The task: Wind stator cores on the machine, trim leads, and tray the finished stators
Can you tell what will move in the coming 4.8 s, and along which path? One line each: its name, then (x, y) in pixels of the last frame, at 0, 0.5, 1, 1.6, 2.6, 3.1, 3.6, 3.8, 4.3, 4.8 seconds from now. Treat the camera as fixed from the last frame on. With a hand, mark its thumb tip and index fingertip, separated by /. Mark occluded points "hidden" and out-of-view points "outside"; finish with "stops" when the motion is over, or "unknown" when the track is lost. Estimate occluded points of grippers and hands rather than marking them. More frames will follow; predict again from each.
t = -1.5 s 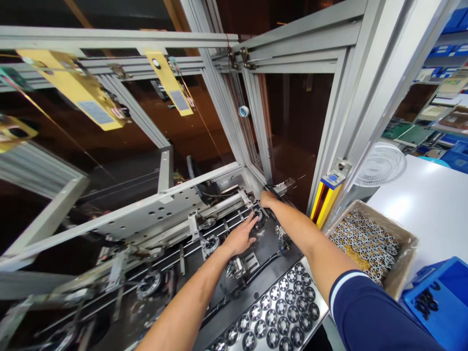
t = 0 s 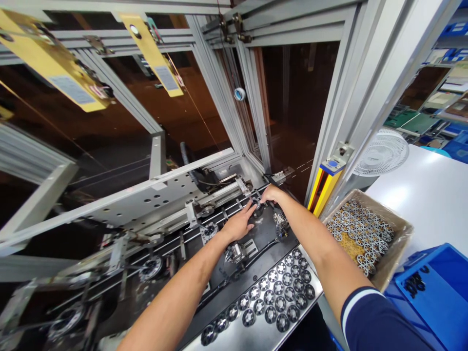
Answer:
left hand: (255, 226)/(257, 205) (250, 227)/(257, 206) (260, 229)/(261, 213) (266, 226)/(266, 217) outside unknown
right hand: (259, 198)/(262, 198) (255, 197)/(258, 195) (253, 194)/(257, 189) (334, 301)/(330, 299) (328, 290)/(326, 268) (330, 283)/(328, 264) (329, 289)/(327, 267) (326, 292)/(325, 270) (324, 294)/(325, 273) (327, 292)/(326, 272)

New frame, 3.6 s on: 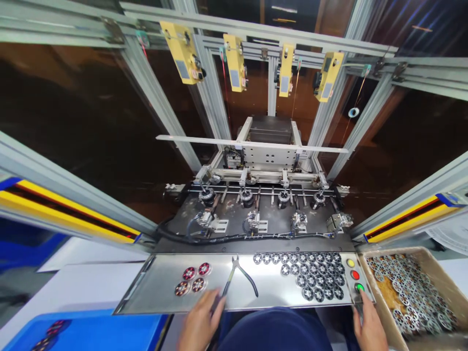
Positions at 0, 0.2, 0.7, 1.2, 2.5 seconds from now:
left hand: (221, 283)/(225, 279) (231, 227)/(234, 218) (248, 207)/(249, 197) (247, 206)/(245, 194) (216, 311)/(218, 304)

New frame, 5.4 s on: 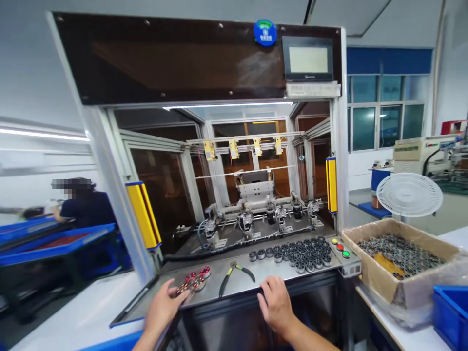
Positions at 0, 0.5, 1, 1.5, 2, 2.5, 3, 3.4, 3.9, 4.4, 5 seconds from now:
copper-wound stator core: (182, 290) (142, 321) outside outside outside outside outside outside outside outside outside
left hand: (188, 287)/(180, 280) (158, 317)/(146, 311) outside/(210, 341) outside/(205, 340) outside/(218, 331) outside/(229, 333) outside/(224, 339) outside/(229, 340) outside/(245, 342) outside outside
right hand: (262, 295)/(260, 290) (261, 291)/(258, 287) outside outside outside outside outside outside outside outside outside

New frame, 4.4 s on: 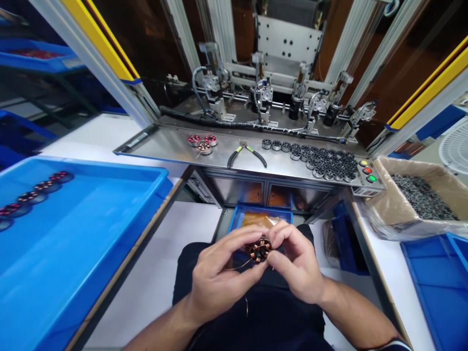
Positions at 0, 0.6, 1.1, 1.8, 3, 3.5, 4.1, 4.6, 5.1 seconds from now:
copper-wound stator core: (260, 251) (261, 251) (254, 244) (254, 251) (265, 262) (271, 258) (270, 246) (267, 241) (267, 250)
left hand: (263, 259)/(262, 237) (263, 257)/(265, 236) (260, 253)/(256, 230) (261, 260)/(261, 234) (270, 281)/(275, 244) (281, 277)/(274, 241) (278, 286)/(269, 224) (256, 249)/(271, 230) (222, 288)/(237, 249)
right hand: (268, 258)/(275, 251) (278, 243)/(277, 248) (271, 259)/(273, 238) (275, 252)/(274, 260) (272, 297)/(266, 276) (295, 273)/(287, 270) (290, 253)/(280, 256) (284, 244)/(278, 251) (286, 249)/(279, 257)

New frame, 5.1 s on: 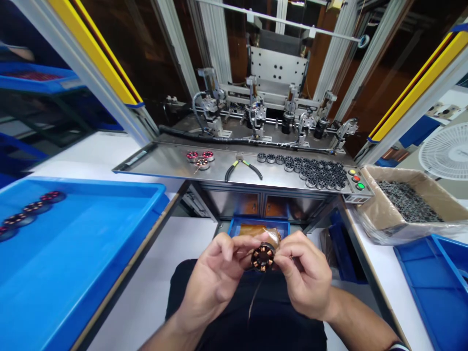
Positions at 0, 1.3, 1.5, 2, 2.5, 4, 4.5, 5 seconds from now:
copper-wound stator core: (263, 257) (261, 266) (263, 268) (265, 267) (272, 265) (253, 271) (242, 281) (248, 275)
left hand: (224, 292)/(236, 258) (266, 286)/(260, 254) (267, 283)/(263, 257) (258, 284)/(266, 273) (270, 270)/(278, 257) (241, 285)/(267, 260) (240, 253)/(274, 279) (211, 240)/(244, 232)
right hand: (280, 255)/(274, 264) (269, 251)/(271, 268) (270, 250)/(271, 267) (275, 251)/(276, 267) (287, 281)/(282, 275) (269, 277)/(261, 279) (253, 269)/(250, 281) (259, 265)/(258, 275)

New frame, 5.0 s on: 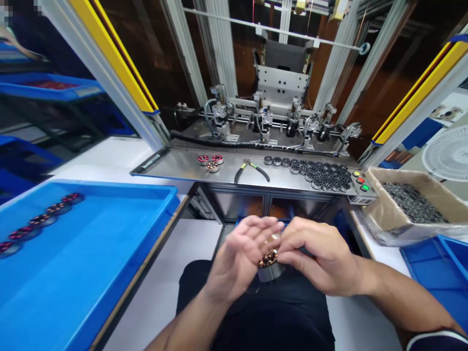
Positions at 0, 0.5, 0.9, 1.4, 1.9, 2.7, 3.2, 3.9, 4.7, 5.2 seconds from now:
copper-wound stator core: (269, 266) (276, 237) (277, 272) (287, 250) (280, 238) (292, 255) (288, 252) (279, 268) (270, 249) (266, 248)
left hand: (234, 235)/(261, 229) (274, 255)/(276, 230) (275, 240)/(302, 289) (289, 267)/(284, 241) (280, 257)/(272, 238) (287, 284)/(273, 222) (292, 264)/(291, 238) (274, 279)/(283, 255) (272, 261)/(273, 240) (267, 259)/(264, 238)
right hand: (281, 256)/(280, 266) (293, 237)/(294, 248) (293, 255)/(292, 263) (302, 239)/(301, 250) (290, 254)/(288, 271) (303, 270)/(283, 251) (311, 263)/(306, 239) (299, 246)/(310, 256) (289, 304)/(295, 261) (285, 255)/(288, 266)

